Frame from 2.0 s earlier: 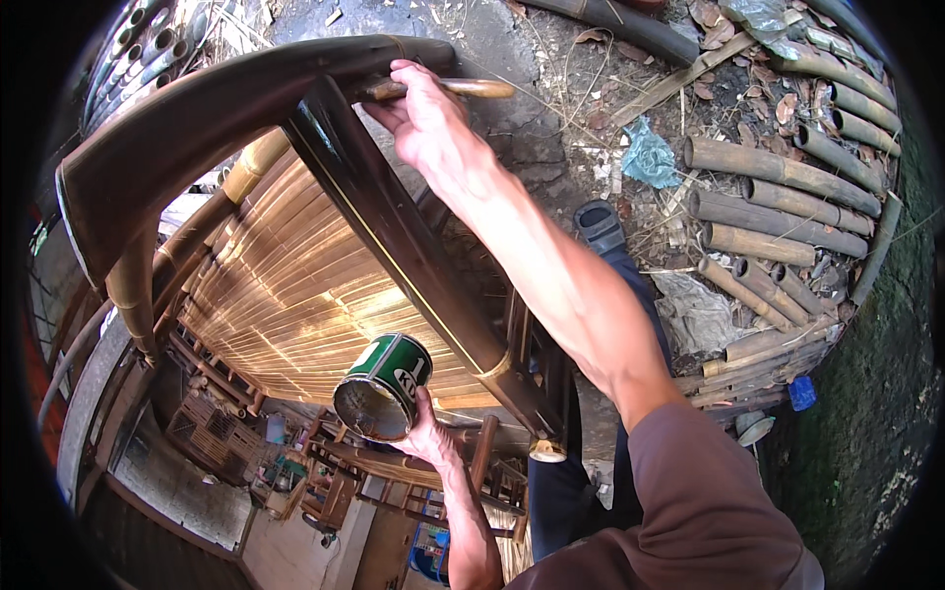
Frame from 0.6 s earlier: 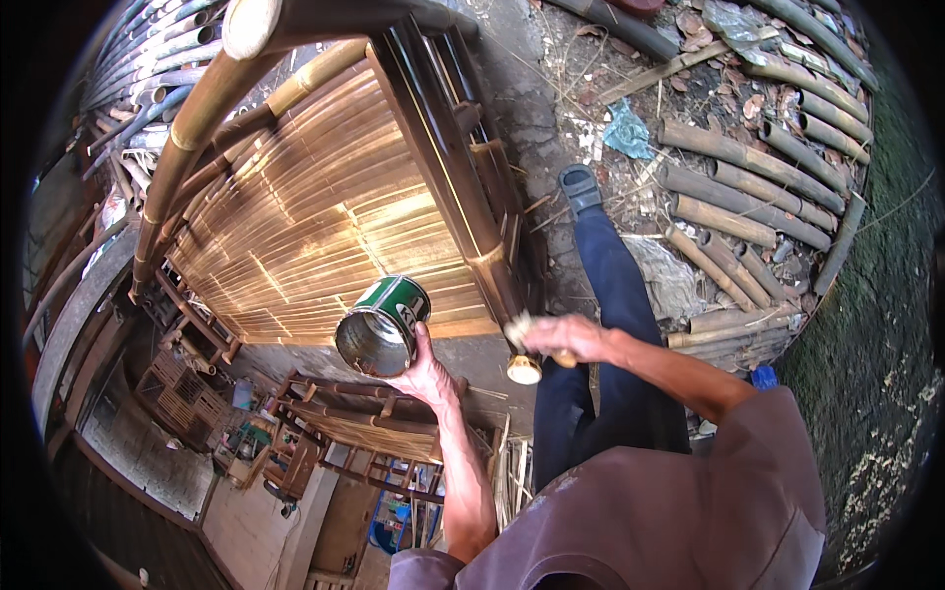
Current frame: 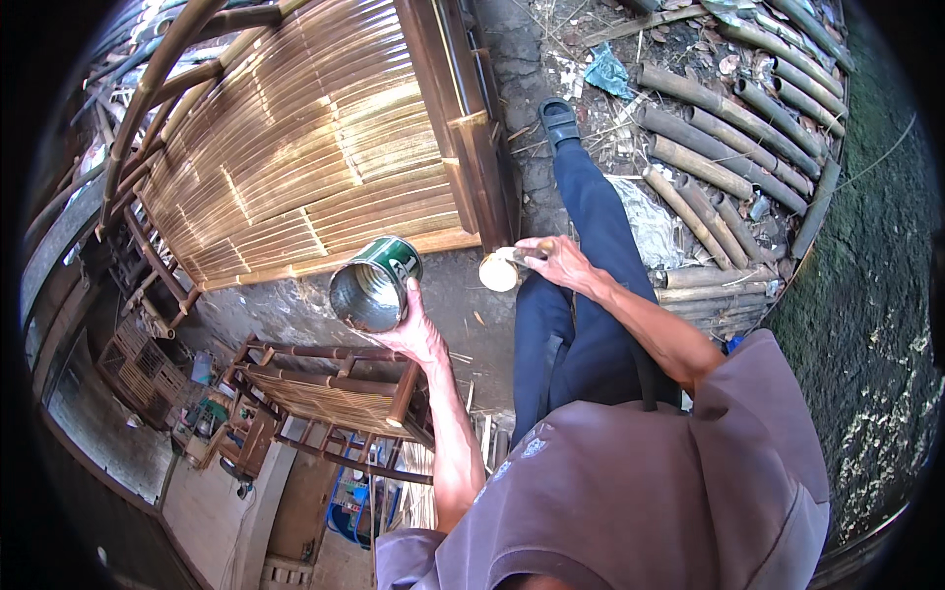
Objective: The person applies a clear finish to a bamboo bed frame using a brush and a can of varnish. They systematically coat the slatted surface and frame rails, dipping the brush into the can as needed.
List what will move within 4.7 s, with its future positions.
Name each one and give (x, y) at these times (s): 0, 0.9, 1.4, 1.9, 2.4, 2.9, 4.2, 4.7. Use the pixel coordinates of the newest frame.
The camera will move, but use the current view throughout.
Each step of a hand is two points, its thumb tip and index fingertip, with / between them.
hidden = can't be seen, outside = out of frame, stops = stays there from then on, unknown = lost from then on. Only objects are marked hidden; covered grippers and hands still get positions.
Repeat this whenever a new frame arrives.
green varnish can: (375, 286) (381, 251) (437, 198) (485, 264) (484, 338) (459, 265) (309, 122) (289, 135)
wooden-handled paintbrush: (523, 255) (456, 93) (696, 128) (524, 406) (470, 367) (570, 272) outside outside
left hand: (409, 277)/(349, 297) (426, 249)/(350, 275) (491, 212)/(374, 202) (541, 272)/(416, 260) (524, 342)/(419, 348) (520, 280)/(411, 257) (342, 127)/(289, 132) (320, 139)/(284, 145)
right hand: (530, 258)/(522, 244) (454, 99)/(429, 87) (641, 125)/(639, 77) (475, 419)/(449, 358) (468, 384)/(446, 352) (607, 269)/(537, 210) outside outside

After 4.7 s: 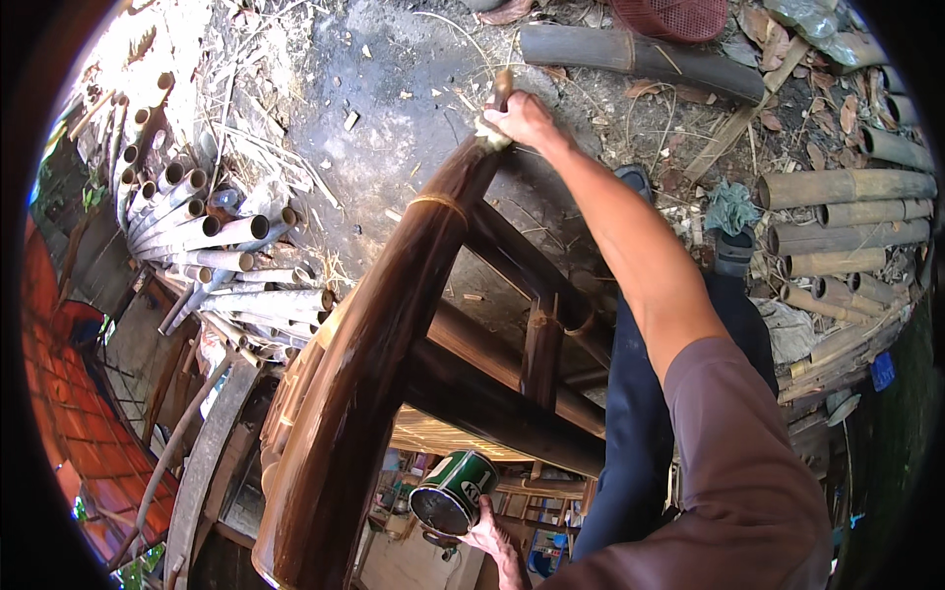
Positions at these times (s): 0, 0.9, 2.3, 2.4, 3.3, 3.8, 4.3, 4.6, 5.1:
green varnish can: (452, 494) (491, 526) (590, 521) (599, 522) (722, 522) (762, 492) (748, 482) (701, 510) (600, 549)
wooden-handled paintbrush: (499, 111) (260, 468) (417, 521) (442, 466) (636, 457) (637, 442) (620, 427) (595, 464) (544, 565)
left hand: (480, 494)/(451, 495) (524, 524)/(471, 527) (601, 525)/(590, 522) (609, 526)/(602, 526) (724, 521)/(729, 525) (757, 490)/(770, 494) (743, 482)/(755, 484) (702, 512)/(706, 513) (604, 546)/(599, 551)
right hand: (483, 114)/(489, 113) (265, 506)/(255, 456) (402, 517)/(384, 495) (460, 462)/(435, 441) (639, 464)/(633, 451) (640, 448)/(641, 438) (621, 433)/(616, 421) (594, 468)/(594, 454) (545, 567)/(536, 559)

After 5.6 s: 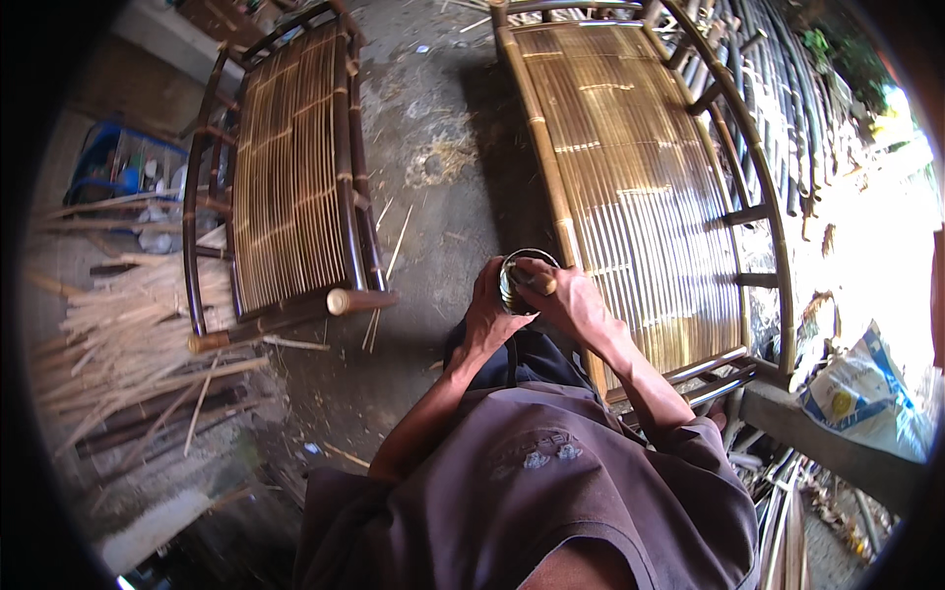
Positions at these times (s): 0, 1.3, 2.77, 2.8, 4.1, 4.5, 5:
green varnish can: (527, 282) (544, 366) (486, 412) stops
wooden-handled paintbrush: (533, 282) (522, 401) (508, 433) (516, 430) (570, 385) (569, 379) (579, 394)
left hand: (535, 311)/(516, 266) (509, 323)/(558, 318) (480, 386)/(497, 407) (485, 382)/(497, 401) (492, 300)/(500, 299) (491, 296)/(499, 295) (486, 293)/(495, 291)
right hand: (528, 288)/(528, 263) (520, 422)/(532, 402) (501, 441)/(506, 441) (510, 439)/(515, 439) (575, 389)/(578, 389) (571, 376)/(576, 372) (580, 393)/(586, 390)

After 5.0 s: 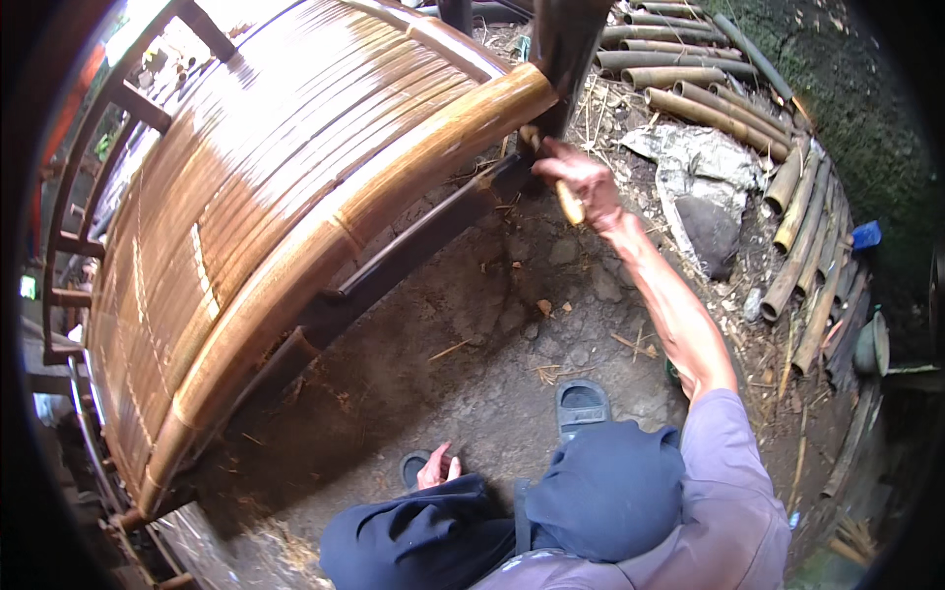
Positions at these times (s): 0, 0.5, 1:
wooden-handled paintbrush: (554, 174) (594, 104) (595, 43)
right hand: (552, 174)/(537, 164) (586, 103)/(559, 99) (593, 50)/(565, 43)

